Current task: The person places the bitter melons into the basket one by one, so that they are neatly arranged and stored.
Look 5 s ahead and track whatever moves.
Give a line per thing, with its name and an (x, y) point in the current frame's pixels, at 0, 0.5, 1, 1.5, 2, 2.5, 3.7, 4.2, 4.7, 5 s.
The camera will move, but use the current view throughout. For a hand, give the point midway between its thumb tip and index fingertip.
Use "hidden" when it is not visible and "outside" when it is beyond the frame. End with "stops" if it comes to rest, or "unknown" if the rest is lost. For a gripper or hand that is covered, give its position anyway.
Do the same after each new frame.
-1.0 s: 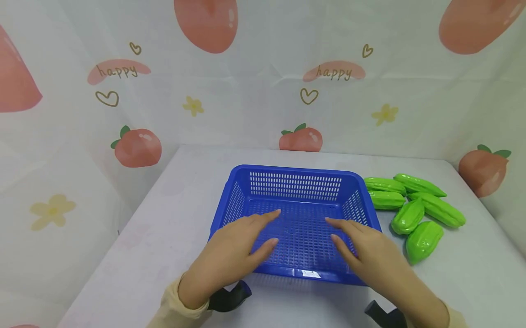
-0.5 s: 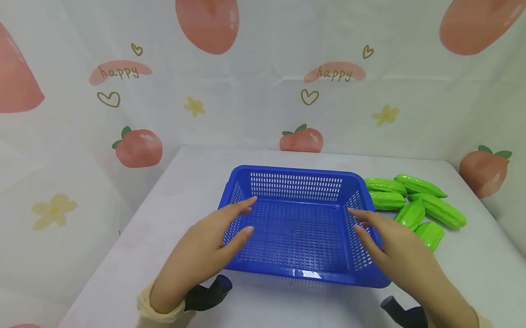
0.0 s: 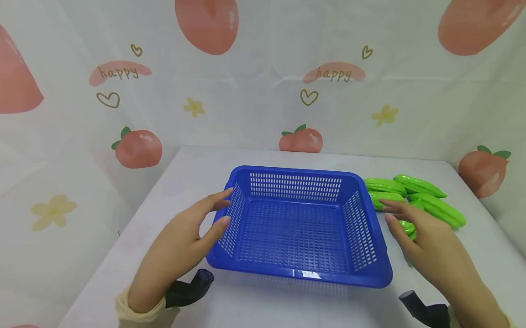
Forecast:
left hand: (228, 206) (210, 197) (200, 193) (199, 192) (208, 195) (213, 200) (217, 203) (217, 204) stops
right hand: (384, 212) (404, 207) (413, 208) (419, 210) (424, 216) (430, 216) (447, 222) (443, 226) (438, 227) (437, 227)

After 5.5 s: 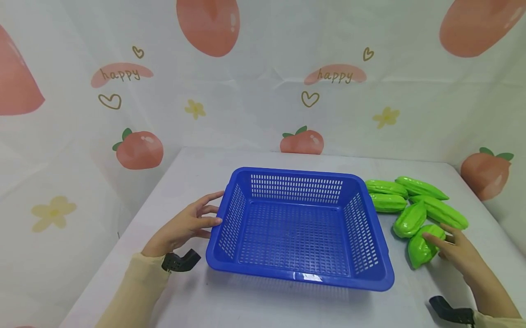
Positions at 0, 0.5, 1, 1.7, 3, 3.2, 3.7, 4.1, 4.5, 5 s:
green bitter melon: (425, 245) (425, 245) (429, 245) (436, 236) (346, 181) (329, 187) (301, 198) (291, 209) (275, 213) (256, 216)

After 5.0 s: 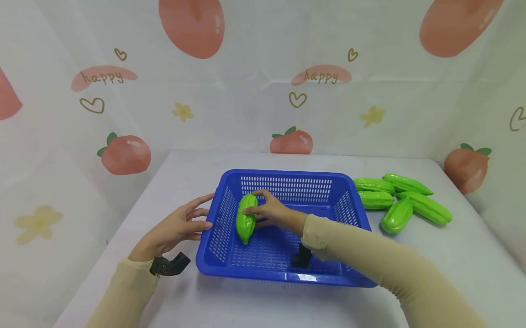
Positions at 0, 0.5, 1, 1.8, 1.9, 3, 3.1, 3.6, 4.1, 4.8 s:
right hand: (245, 204) (245, 203) (244, 205) (244, 208) (244, 208) (245, 207) (244, 207) (245, 206) (249, 205) (270, 196)

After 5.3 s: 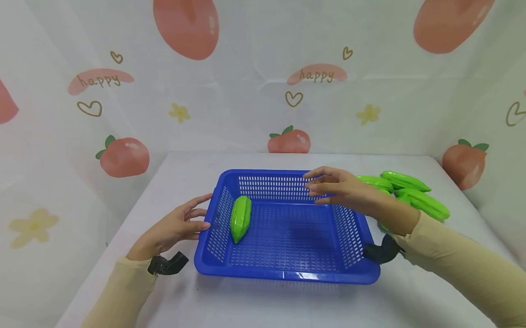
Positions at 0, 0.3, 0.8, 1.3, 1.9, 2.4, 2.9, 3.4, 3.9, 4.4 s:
green bitter melon: (425, 204) (425, 204) (425, 204) (425, 204) (425, 204) (425, 204) (425, 204) (422, 203) (430, 201) (440, 186)
right hand: (306, 185) (347, 171) (402, 168) (440, 176) (455, 188) (436, 197) unknown

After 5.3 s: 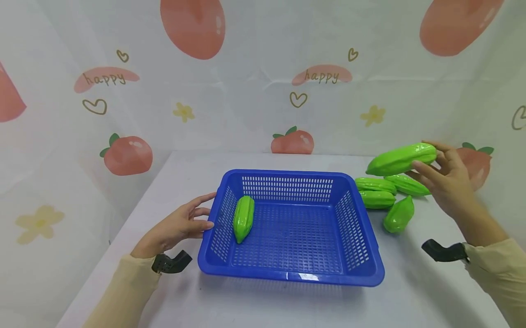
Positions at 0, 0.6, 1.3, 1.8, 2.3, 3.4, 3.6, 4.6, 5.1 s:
green bitter melon: (402, 159) (352, 153) (288, 188) (272, 206) (265, 216) (261, 221) stops
right hand: (420, 155) (369, 140) (295, 170) (274, 187) (266, 197) (259, 208) stops

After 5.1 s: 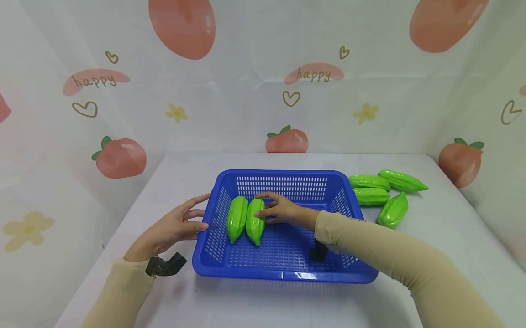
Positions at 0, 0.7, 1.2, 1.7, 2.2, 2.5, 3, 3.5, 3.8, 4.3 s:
right hand: (253, 207) (255, 204) (265, 178) (297, 155) (344, 160) (373, 171) (409, 192) (413, 196) (405, 199) (403, 202)

